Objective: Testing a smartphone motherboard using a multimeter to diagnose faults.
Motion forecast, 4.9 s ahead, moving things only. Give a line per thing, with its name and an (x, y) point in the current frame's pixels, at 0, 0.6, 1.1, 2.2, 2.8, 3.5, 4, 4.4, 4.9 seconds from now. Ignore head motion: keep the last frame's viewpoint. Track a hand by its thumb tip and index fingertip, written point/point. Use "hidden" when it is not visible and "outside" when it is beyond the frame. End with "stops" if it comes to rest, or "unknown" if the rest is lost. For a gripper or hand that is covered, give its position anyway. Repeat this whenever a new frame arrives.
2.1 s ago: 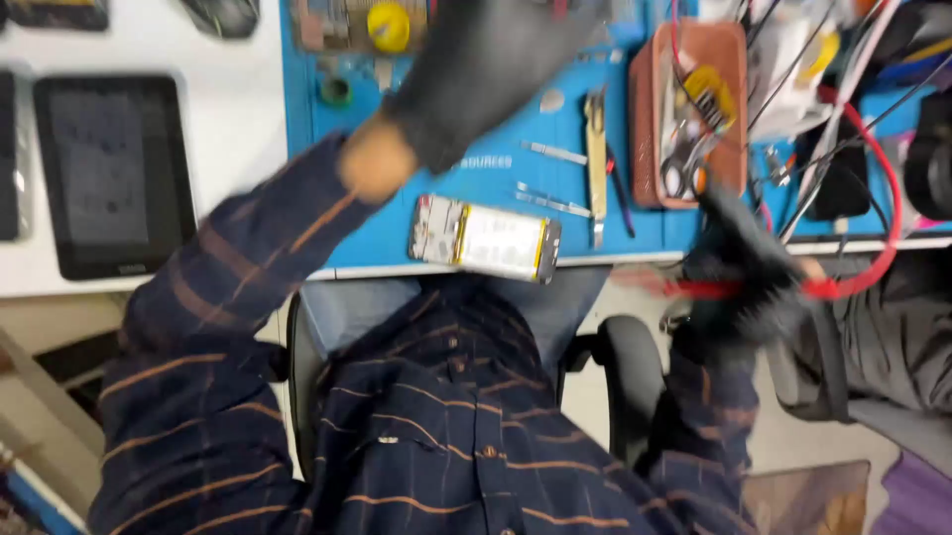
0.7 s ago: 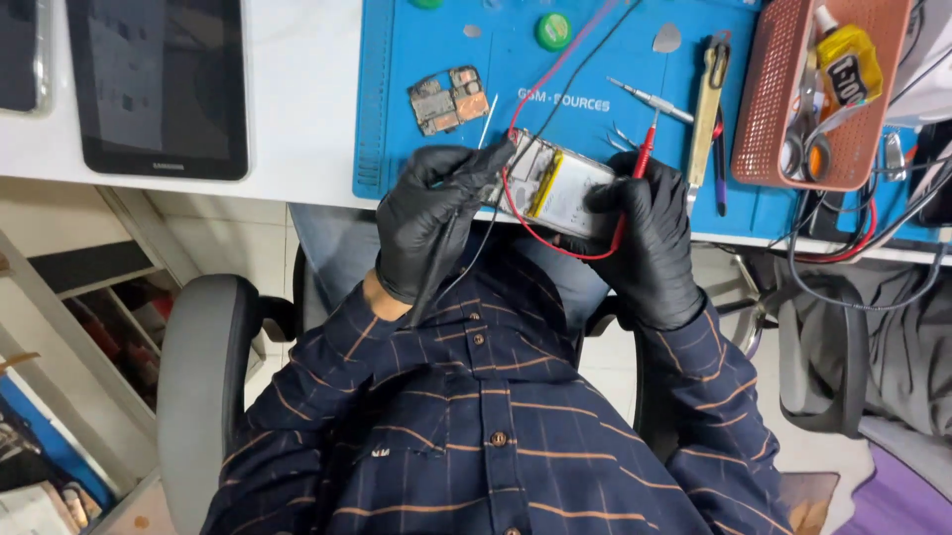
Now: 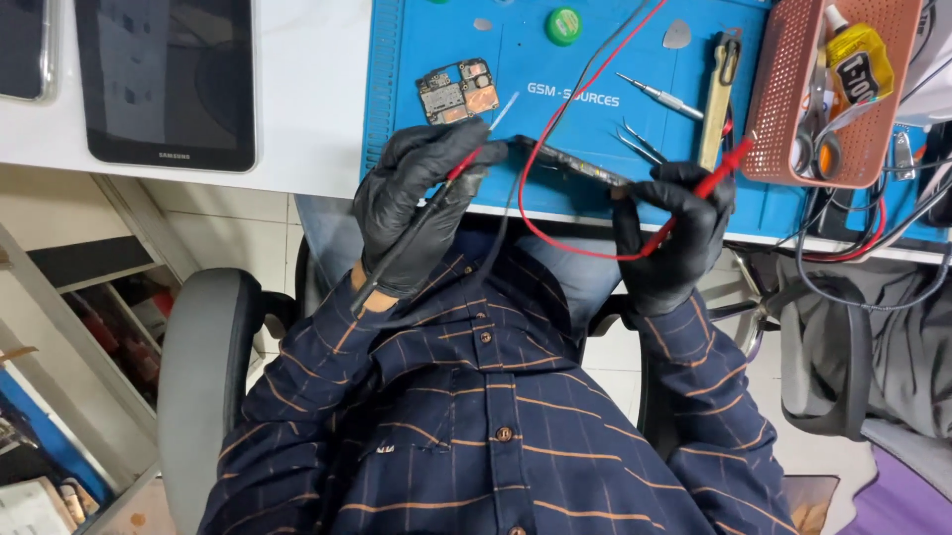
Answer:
opened smartphone with exposed battery: (568, 166) (612, 157) (611, 151) (594, 147) (584, 144) stops
red multimeter probe: (702, 190) (739, 177) (760, 92) (627, 108) (685, 103) (696, 99) (696, 100) (700, 101) (703, 105)
long black multimeter probe with red tip: (409, 238) (441, 161) (433, 178) (419, 225) (435, 225) (433, 235) (432, 237) stops
left hand: (487, 199)/(476, 135) (534, 155)/(563, 128) (531, 156)/(554, 125) (504, 152)/(515, 168) (539, 177)/(539, 172) (512, 168)/(533, 155) (512, 169)/(532, 158) (507, 174)/(523, 145) (521, 167)/(526, 160)
right hand: (620, 187)/(641, 181) (729, 150)/(736, 87) (745, 74)/(696, 82) (643, 77)/(664, 86) (596, 102)/(615, 111) (619, 97)/(633, 102) stops

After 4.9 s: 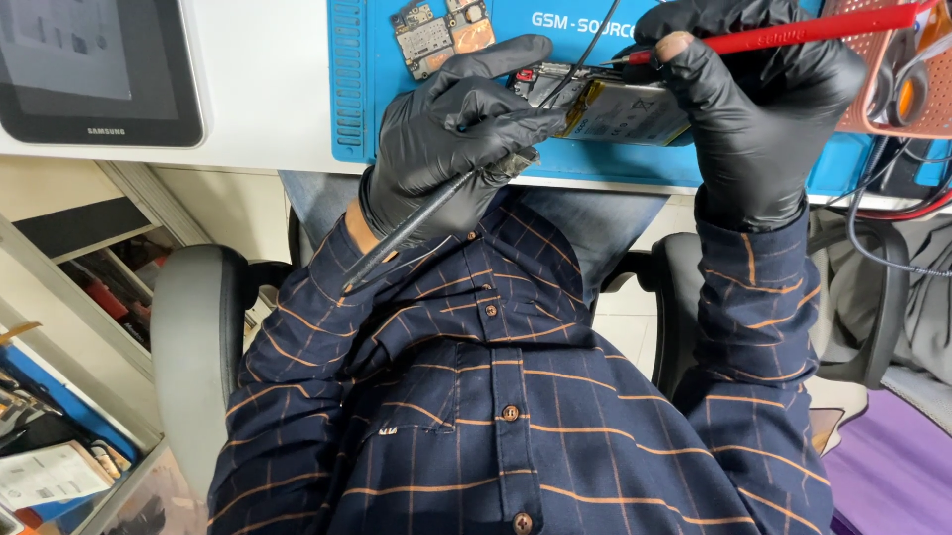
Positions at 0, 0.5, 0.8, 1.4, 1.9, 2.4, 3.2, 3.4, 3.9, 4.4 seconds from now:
opened smartphone with exposed battery: (607, 106) (602, 110) (599, 110) (604, 123) (617, 147) (617, 147) (593, 97) (594, 79) (586, 70) (577, 87)
red multimeter probe: (773, 36) (769, 43) (741, 67) (728, 15) (626, 279) (587, 350) (371, 215) (445, 155) (449, 303) (343, 165)
long black multimeter probe with red tip: (416, 223) (410, 232) (406, 177) (462, 246) (655, 255) (709, 343) (686, 112) (685, 121) (666, 113) (675, 116)
left hand: (525, 128)/(532, 115) (518, 132)/(535, 132) (521, 119)/(546, 95) (438, 116)/(444, 123) (586, 404)/(640, 196) (596, 338)/(611, 275) (436, 192)/(483, 141) (481, 195)/(487, 143) (423, 311)/(433, 285) (342, 128)/(373, 153)
right hand: (659, 24)/(669, 34) (659, 39)/(675, 52) (659, 58)/(668, 40) (669, 41)/(654, 47) (604, 298)/(669, 317) (703, 370)/(644, 185) (655, 86)/(655, 60) (609, 105)/(660, 67) (606, 67)/(664, 45) (609, 90)/(647, 83)

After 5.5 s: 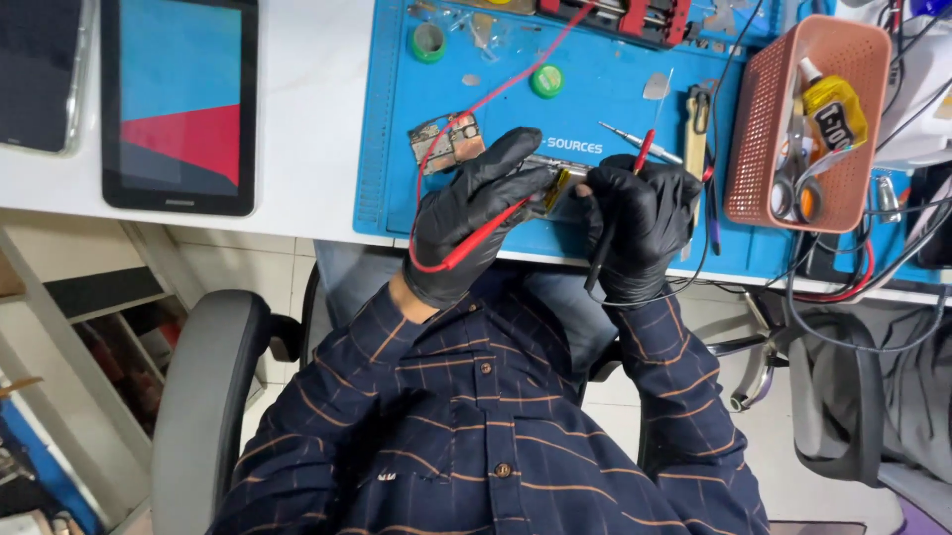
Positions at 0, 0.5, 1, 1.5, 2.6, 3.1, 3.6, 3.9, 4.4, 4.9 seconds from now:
opened smartphone with exposed battery: (577, 190) (577, 186) (582, 192) (601, 196) (581, 199) (578, 195) stops
red multimeter probe: (483, 233) (484, 243) (482, 243) (480, 249) (480, 247) (479, 260) (476, 265) (473, 264) (469, 251) (470, 252)
long black multimeter probe with red tip: (614, 223) (634, 222) (654, 244) (761, 273) (811, 109) (783, 82) (753, 89) (748, 83) (763, 69) (772, 65)
left hand: (533, 198)/(550, 161) (535, 202)/(532, 153) (533, 216)/(533, 168) (529, 213)/(534, 170) (519, 210)/(529, 175) (530, 199)/(528, 156) (534, 211)/(541, 180) (524, 216)/(531, 179) (522, 203)/(531, 174) (529, 208)/(537, 170)
right hand: (579, 180)/(596, 170) (607, 194)/(637, 135) (656, 192)/(702, 129) (746, 179)/(737, 146) (628, 139)/(632, 133) (584, 142)/(600, 130) (602, 134)/(607, 144) (600, 130)/(604, 141) (600, 123)/(604, 140) (586, 129)/(596, 130)

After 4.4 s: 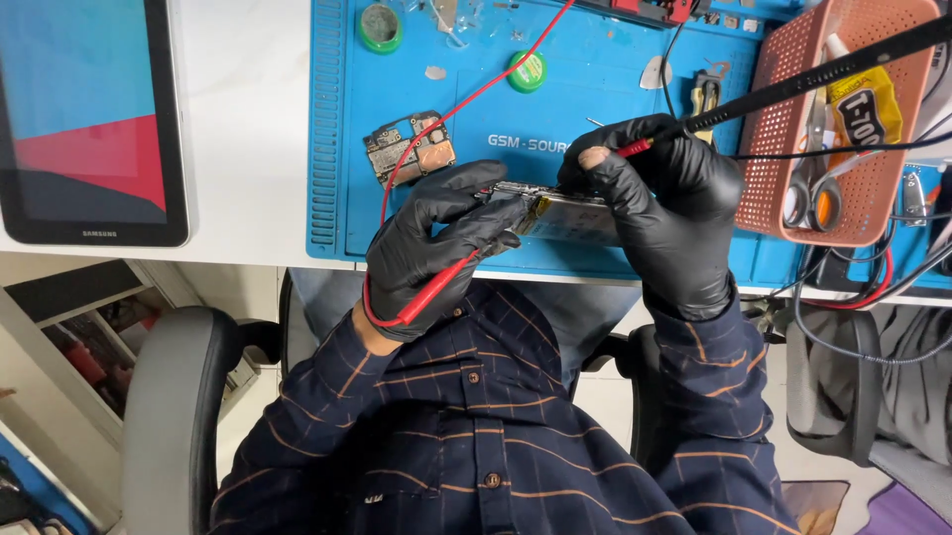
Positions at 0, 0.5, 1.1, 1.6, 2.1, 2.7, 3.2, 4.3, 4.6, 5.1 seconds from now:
opened smartphone with exposed battery: (558, 214) (562, 215) (561, 217) (559, 218) (559, 219) (556, 234) (554, 243) (550, 212) (560, 219) (539, 229)
red multimeter probe: (437, 287) (437, 290) (439, 288) (442, 288) (439, 288) (439, 288) (444, 296) (443, 317) (473, 304) (483, 276)
long black multimeter probe with red tip: (788, 88) (800, 81) (798, 80) (793, 82) (787, 88) (772, 115) (769, 117) (727, 88) (687, 119) (710, 141)
left hand: (498, 227)/(505, 201) (505, 234)/(512, 195) (500, 243)/(504, 190) (501, 250)/(506, 187) (503, 236)/(506, 186) (501, 250)/(495, 217) (504, 245)/(498, 215) (513, 236)/(516, 213) (504, 229)/(525, 218) (495, 231)/(516, 210)
right hand: (584, 147)/(589, 163) (569, 150)/(581, 152) (569, 151)/(582, 147) (559, 154)/(575, 149) (564, 157)/(578, 149) (562, 174)/(571, 172) (556, 180)/(570, 176) (567, 165)/(578, 172) (585, 155)/(583, 167) (574, 170)/(577, 179)

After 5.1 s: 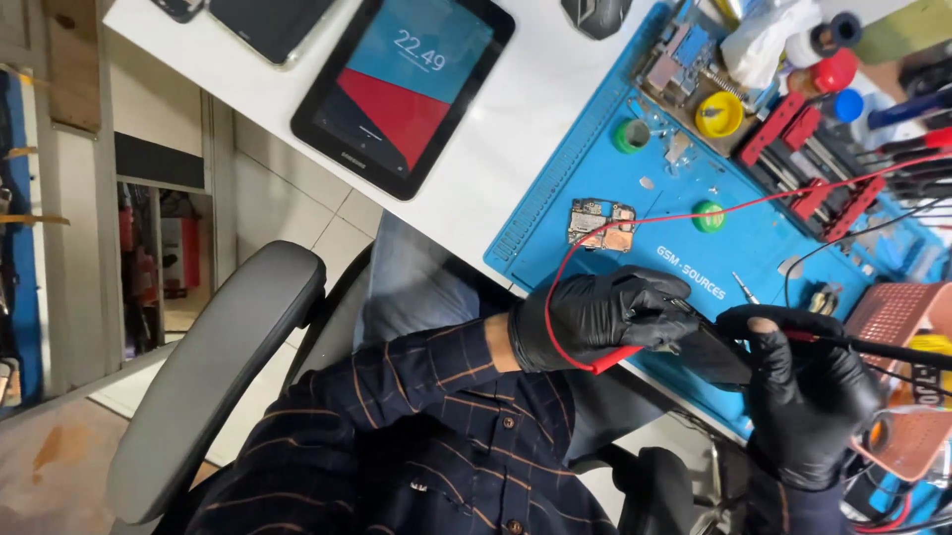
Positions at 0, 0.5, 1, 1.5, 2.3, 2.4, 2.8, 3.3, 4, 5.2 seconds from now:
opened smartphone with exposed battery: (702, 345) (674, 345) (671, 348) (672, 345) (677, 351) (678, 350) (675, 348) (671, 350) (690, 350) (685, 343)
red multimeter probe: (619, 355) (456, 348) (490, 340) (490, 340) (490, 340) (490, 340) (490, 340) (490, 340) (510, 320) (499, 339)
long black multimeter probe with red tip: (892, 352) (913, 399) (927, 417) (934, 413) outside outside (942, 412) (942, 414) outside (929, 417)
left hand: (659, 327)/(698, 322) (441, 373)/(407, 385) (388, 185)/(393, 140) (301, 42)/outside (409, 32)/outside outside (356, 110)/(345, 25) (628, 214)/(661, 143) (504, 304)/(494, 281) (480, 343)/(485, 335)
right hand: (758, 317)/(750, 323) (772, 340)/(749, 329) (766, 347)/(751, 333) (768, 343)/(758, 332) (773, 345)/(755, 338) (773, 346)/(759, 339) (771, 344)/(758, 336) (771, 348)/(758, 337) (760, 329)/(761, 336) (779, 345)/(764, 341)

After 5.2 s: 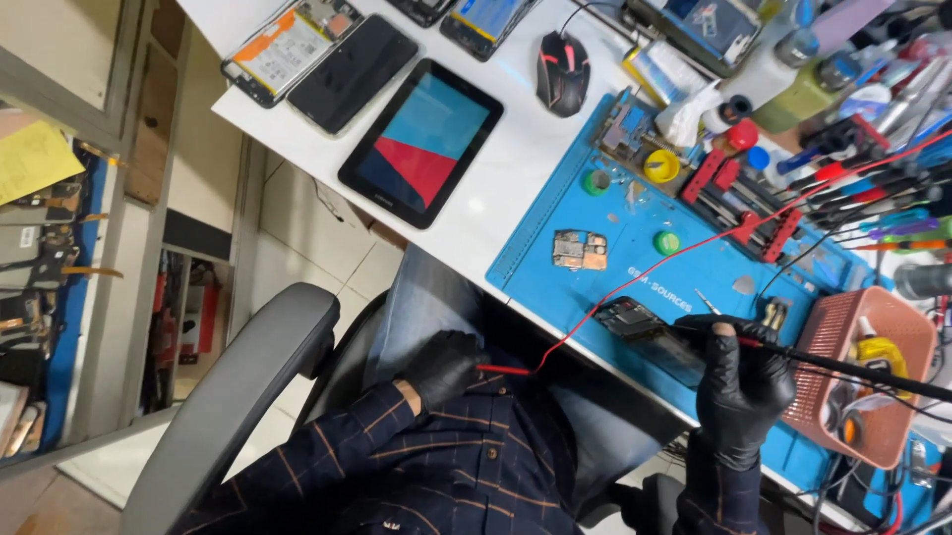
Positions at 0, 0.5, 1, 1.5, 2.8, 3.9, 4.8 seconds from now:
opened smartphone with exposed battery: (654, 337) (660, 335) (658, 342) (650, 339) (655, 338) (682, 330) (685, 334)
red multimeter probe: (498, 370) (490, 383) (529, 416) (443, 407) (498, 414) (596, 338) (594, 344)
long black multimeter probe with red tip: (851, 370) (847, 373) (854, 387) (863, 375) (856, 362) (874, 357) (870, 358)
left hand: (481, 375)/(486, 369) (497, 392)/(506, 397) (563, 445)/(593, 425) (468, 396)/(492, 379) (545, 426)/(565, 407) (641, 330)/(661, 312) (646, 331)/(653, 300)
right hand: (727, 328)/(718, 329) (727, 324)/(701, 323) (728, 332)/(707, 330) (729, 331)/(727, 330) (743, 325)/(741, 334) (718, 304)/(719, 303) (712, 302)/(711, 304)

